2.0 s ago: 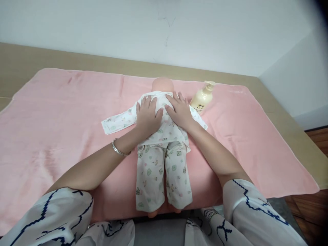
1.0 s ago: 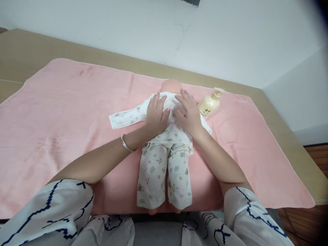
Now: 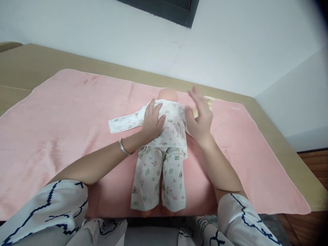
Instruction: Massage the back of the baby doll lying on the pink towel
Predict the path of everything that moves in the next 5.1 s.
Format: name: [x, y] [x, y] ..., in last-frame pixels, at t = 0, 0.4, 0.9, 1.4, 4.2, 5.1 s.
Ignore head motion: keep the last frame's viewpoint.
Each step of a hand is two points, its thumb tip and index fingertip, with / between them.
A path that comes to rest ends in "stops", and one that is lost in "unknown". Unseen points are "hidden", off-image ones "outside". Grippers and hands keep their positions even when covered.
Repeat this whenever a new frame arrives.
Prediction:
left hand: [166, 116]/[162, 104] [175, 100]/[180, 97] [188, 82]/[197, 91] [177, 93]/[190, 98] [162, 113]/[175, 111] [173, 132]/[179, 123]
right hand: [189, 106]/[186, 89] [212, 101]/[219, 80] [203, 104]/[203, 96] [201, 104]/[202, 97] [135, 215]/[126, 173] [142, 193]/[139, 155]

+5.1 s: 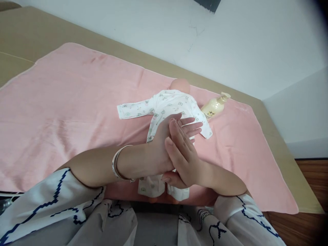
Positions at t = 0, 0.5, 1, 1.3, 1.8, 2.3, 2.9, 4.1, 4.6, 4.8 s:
left hand: [190, 124]/[192, 116] [157, 77]/[163, 80] [166, 89]/[169, 91] [165, 89]/[169, 89] [167, 95]/[171, 93] [171, 101]/[174, 97] [174, 101]/[173, 97] [178, 109]/[178, 99] [174, 105]/[175, 97] [177, 109]/[179, 103]
right hand: [158, 180]/[166, 142] [170, 119]/[163, 106] [181, 107]/[183, 100] [176, 110]/[175, 100] [177, 108]/[179, 98] [178, 108]/[175, 98] [178, 112]/[180, 103] [181, 108]/[180, 99] [180, 109]/[179, 102] [183, 106]/[183, 99]

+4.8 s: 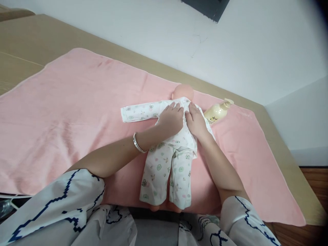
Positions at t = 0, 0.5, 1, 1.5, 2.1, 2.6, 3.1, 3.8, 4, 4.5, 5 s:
left hand: [180, 114]/[182, 108] [179, 115]/[178, 110] [177, 108]/[175, 101] [178, 109]/[177, 104] [179, 111]/[178, 104] [178, 109]/[180, 102] [177, 111]/[180, 104] [178, 111]/[180, 102] [178, 111]/[180, 102] [178, 111]/[180, 102] [179, 111]/[179, 108]
right hand: [186, 111]/[186, 104] [185, 112]/[184, 106] [183, 115]/[182, 108] [184, 112]/[184, 103] [184, 113]/[181, 108] [184, 115]/[182, 107] [183, 116]/[182, 108] [185, 112]/[185, 102] stops

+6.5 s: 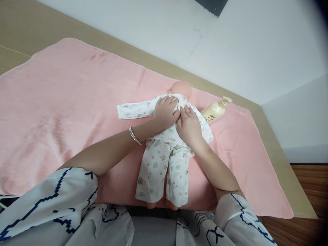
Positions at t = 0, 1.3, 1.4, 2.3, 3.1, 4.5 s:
left hand: [176, 110]/[179, 102] [175, 106]/[177, 100] [175, 106]/[177, 100] [203, 95]/[206, 91] [208, 83]/[207, 92] [194, 98]/[209, 100]
right hand: [180, 117]/[179, 106] [187, 109]/[185, 96] [187, 109]/[186, 95] [236, 104]/[238, 92] [225, 105]/[218, 100] [159, 191]/[192, 134]

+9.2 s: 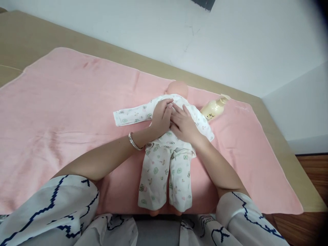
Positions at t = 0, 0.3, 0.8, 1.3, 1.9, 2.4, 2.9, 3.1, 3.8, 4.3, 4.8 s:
left hand: [171, 103]/[175, 102] [171, 104]/[175, 102] [171, 111]/[175, 104] [176, 112]/[176, 103] [175, 113]/[175, 105] [172, 108]/[173, 104] [173, 109]/[177, 106] [174, 109]/[176, 103] [174, 113]/[178, 109] [176, 116]/[178, 110] [171, 109]/[170, 102]
right hand: [171, 122]/[164, 111] [178, 116]/[179, 105] [181, 109]/[184, 100] [179, 112]/[180, 105] [179, 112]/[180, 103] [178, 115]/[177, 107] [176, 119]/[176, 109] [178, 113]/[177, 104] [178, 114]/[177, 102] [179, 113]/[176, 105] [179, 115]/[176, 108]

